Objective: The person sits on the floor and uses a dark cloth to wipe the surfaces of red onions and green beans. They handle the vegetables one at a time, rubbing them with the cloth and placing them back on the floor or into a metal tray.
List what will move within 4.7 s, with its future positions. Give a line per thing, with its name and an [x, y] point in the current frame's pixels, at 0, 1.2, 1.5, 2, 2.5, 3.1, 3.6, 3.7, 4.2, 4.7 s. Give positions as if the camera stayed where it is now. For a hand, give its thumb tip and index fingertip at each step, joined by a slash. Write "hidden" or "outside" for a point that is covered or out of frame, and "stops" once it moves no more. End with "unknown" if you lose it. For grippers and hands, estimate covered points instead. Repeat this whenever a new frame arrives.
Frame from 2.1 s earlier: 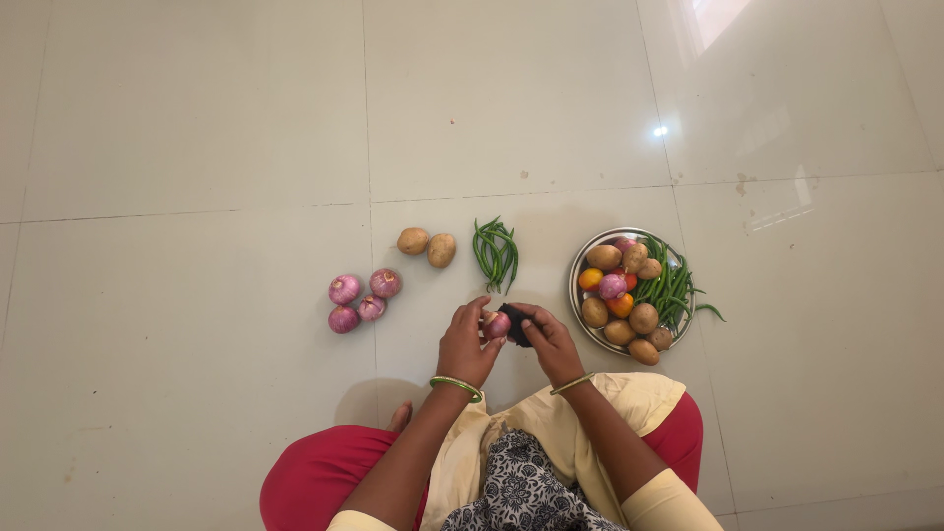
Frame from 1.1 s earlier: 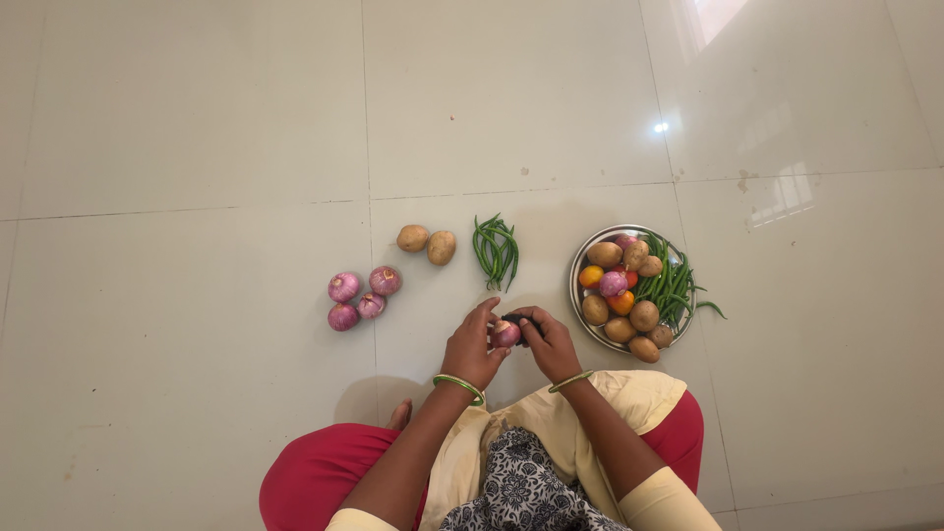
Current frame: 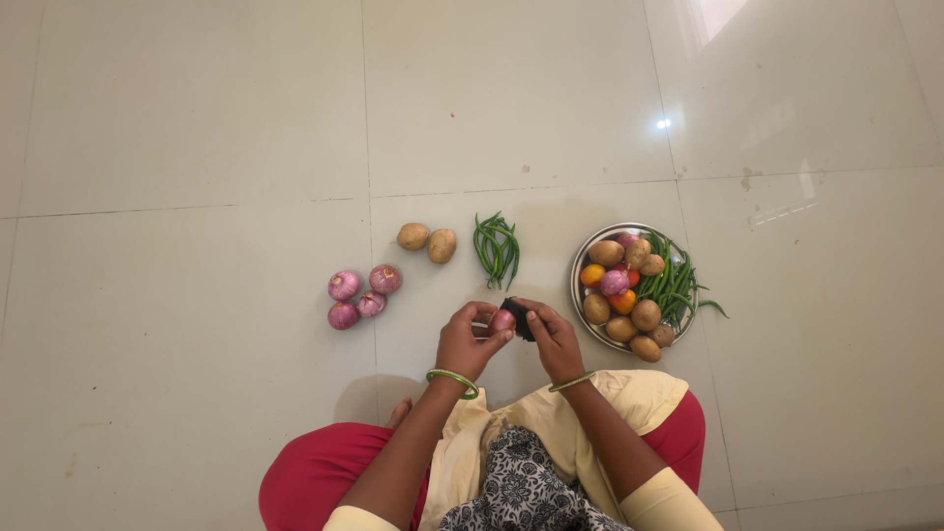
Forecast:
red onion: [501, 322] [488, 319] [488, 325] [506, 321] [489, 324] [496, 315] [497, 315] [496, 315] [497, 311] [488, 305]
left hand: [510, 334]/[494, 314] [501, 335]/[489, 310] [498, 344]/[492, 306] [510, 339]/[505, 306] [500, 338]/[492, 309] [502, 328]/[489, 303] [503, 329]/[492, 306] [503, 330]/[492, 306] [501, 326]/[488, 300] [495, 322]/[482, 293]
right hand: [529, 315]/[515, 305] [518, 327]/[512, 316] [513, 331]/[504, 320] [525, 315]/[510, 312] [508, 334]/[501, 319] [518, 322]/[518, 313] [521, 321]/[521, 311] [519, 321]/[520, 310] [519, 320]/[518, 313] [510, 333]/[510, 323]

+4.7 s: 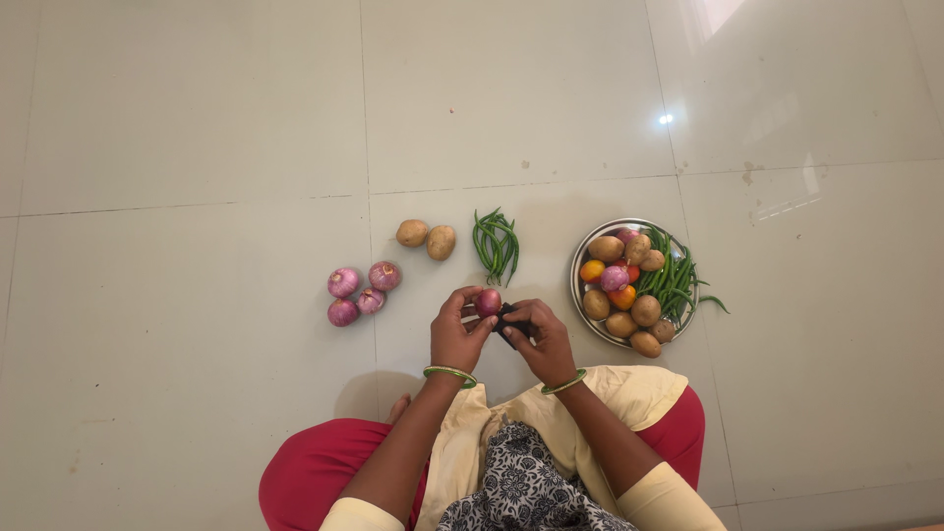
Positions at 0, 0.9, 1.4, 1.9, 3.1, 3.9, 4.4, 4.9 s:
red onion: [487, 302] [502, 315] [488, 324] [507, 324] [503, 319] [510, 319] [497, 313] [505, 312]
left hand: [494, 319]/[480, 290] [507, 328]/[500, 300] [502, 337]/[494, 296] [510, 341]/[501, 297] [505, 333]/[498, 303] [508, 329]/[503, 304] [498, 320]/[488, 305] [505, 322]/[494, 303]
right hand: [509, 330]/[508, 320] [526, 311]/[521, 304] [505, 331]/[511, 317] [526, 309]/[521, 309] [525, 308]/[521, 307] [527, 307]/[518, 308] [517, 319]/[517, 308] [527, 309]/[521, 304]

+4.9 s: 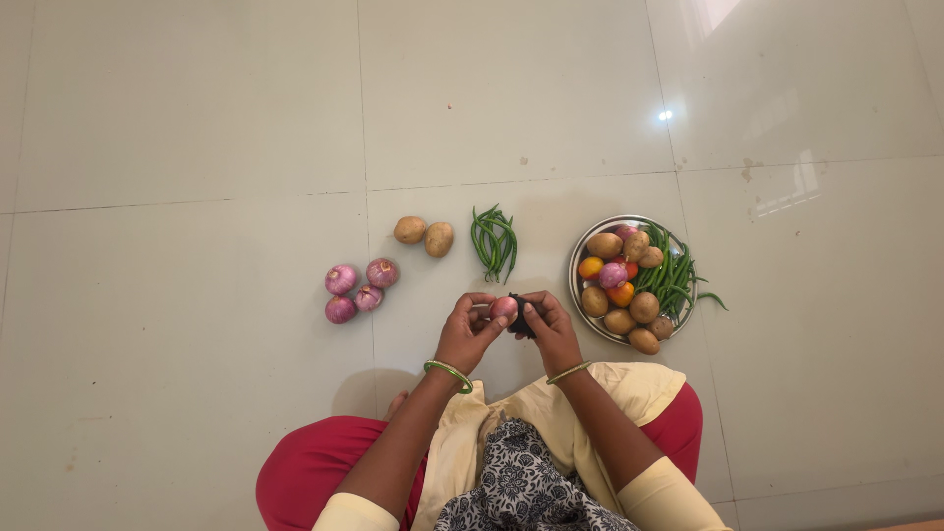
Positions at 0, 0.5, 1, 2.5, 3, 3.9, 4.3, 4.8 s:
red onion: [504, 310] [495, 313] [490, 325] [500, 320] [489, 319] [500, 304] [494, 310] [501, 312]
left hand: [504, 320]/[494, 300] [503, 327]/[493, 302] [500, 342]/[493, 289] [508, 335]/[499, 298] [505, 330]/[494, 304] [500, 315]/[493, 291] [502, 322]/[487, 300] [507, 328]/[496, 298]
right hand: [526, 307]/[520, 302] [518, 313]/[517, 302] [504, 326]/[502, 315] [520, 306]/[507, 310] [509, 321]/[503, 308] [521, 307]/[510, 303] [514, 317]/[512, 304] [522, 304]/[511, 303]

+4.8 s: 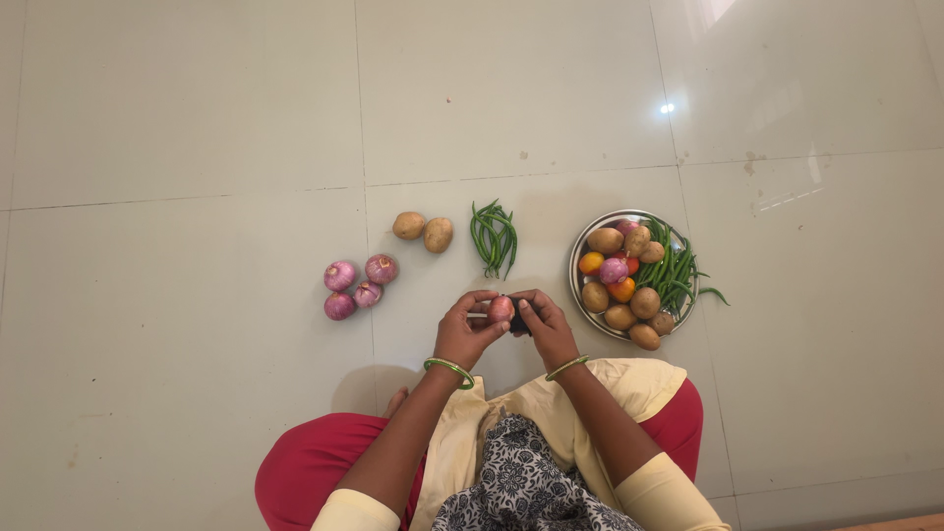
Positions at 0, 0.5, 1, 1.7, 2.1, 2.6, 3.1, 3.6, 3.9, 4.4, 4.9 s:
left hand: [507, 326]/[495, 296] [500, 314]/[474, 290] [512, 330]/[496, 302] [508, 321]/[497, 287] [498, 324]/[486, 290] [498, 333]/[488, 287] [503, 330]/[488, 283] [491, 332]/[487, 287] [502, 333]/[494, 290] [505, 324]/[492, 297] [505, 325]/[490, 298]
right hand: [522, 302]/[510, 301] [507, 316]/[504, 313] [522, 304]/[519, 298] [523, 303]/[514, 301] [513, 310]/[509, 300] [508, 313]/[501, 305] [518, 303]/[507, 300] [496, 330]/[486, 319] [512, 308]/[504, 302] [520, 301]/[504, 297] [506, 318]/[498, 306]

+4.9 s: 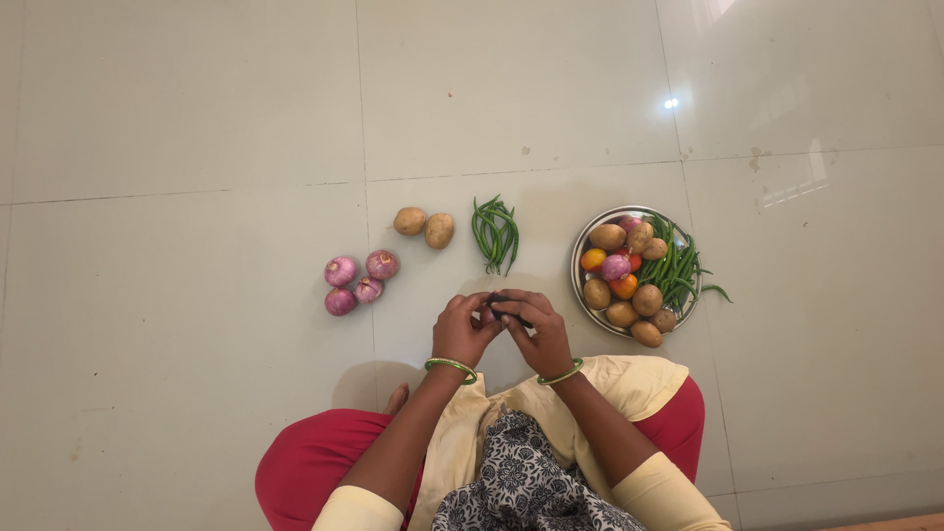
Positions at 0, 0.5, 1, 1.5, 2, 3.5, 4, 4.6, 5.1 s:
red onion: [488, 311] [494, 303] [490, 310] [490, 309] [495, 302] [494, 309] [498, 295] [478, 288] [505, 310]
left hand: [506, 323]/[491, 296] [504, 318]/[485, 291] [505, 327]/[490, 294] [504, 327]/[491, 295] [502, 314]/[489, 289] [501, 318]/[492, 295] [501, 308]/[493, 282] [485, 298]/[468, 277] [510, 321]/[499, 301]
right hand: [507, 316]/[498, 304] [518, 303]/[508, 291] [511, 311]/[504, 296] [513, 307]/[506, 293] [516, 303]/[506, 294] [513, 306]/[505, 294] [516, 305]/[503, 301] [519, 305]/[519, 291] [523, 297]/[511, 299]

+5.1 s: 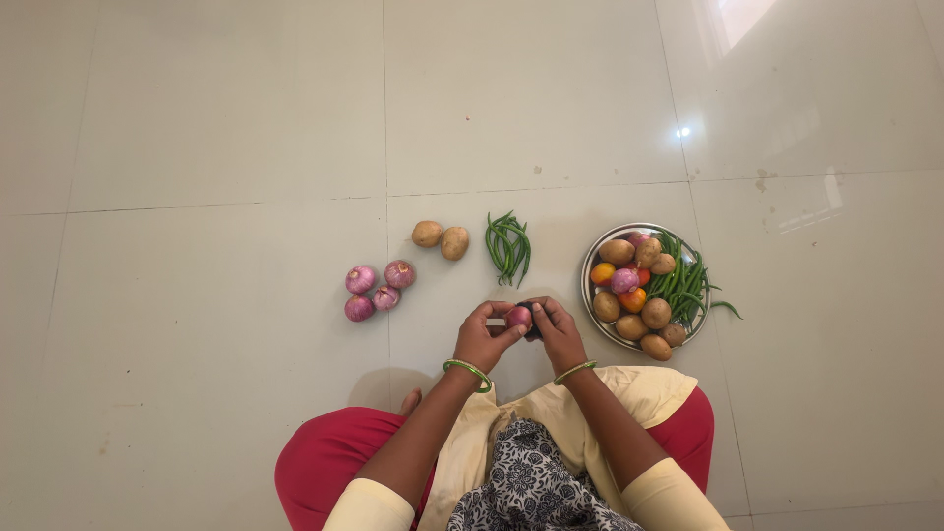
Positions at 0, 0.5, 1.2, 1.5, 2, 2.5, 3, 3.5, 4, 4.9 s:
left hand: [522, 329]/[512, 309] [515, 323]/[497, 306] [518, 323]/[506, 298] [521, 329]/[511, 299] [515, 342]/[506, 291] [518, 348]/[516, 302] [514, 346]/[509, 309] [516, 339]/[505, 309] [514, 330]/[499, 306] [508, 320]/[503, 296]
right hand: [536, 306]/[524, 308] [524, 318]/[524, 305] [533, 309]/[519, 313] [532, 309]/[522, 303] [517, 321]/[514, 310] [521, 317]/[516, 310] [517, 319]/[512, 311] [527, 311]/[517, 310] [518, 319]/[515, 306] [525, 315]/[522, 299]

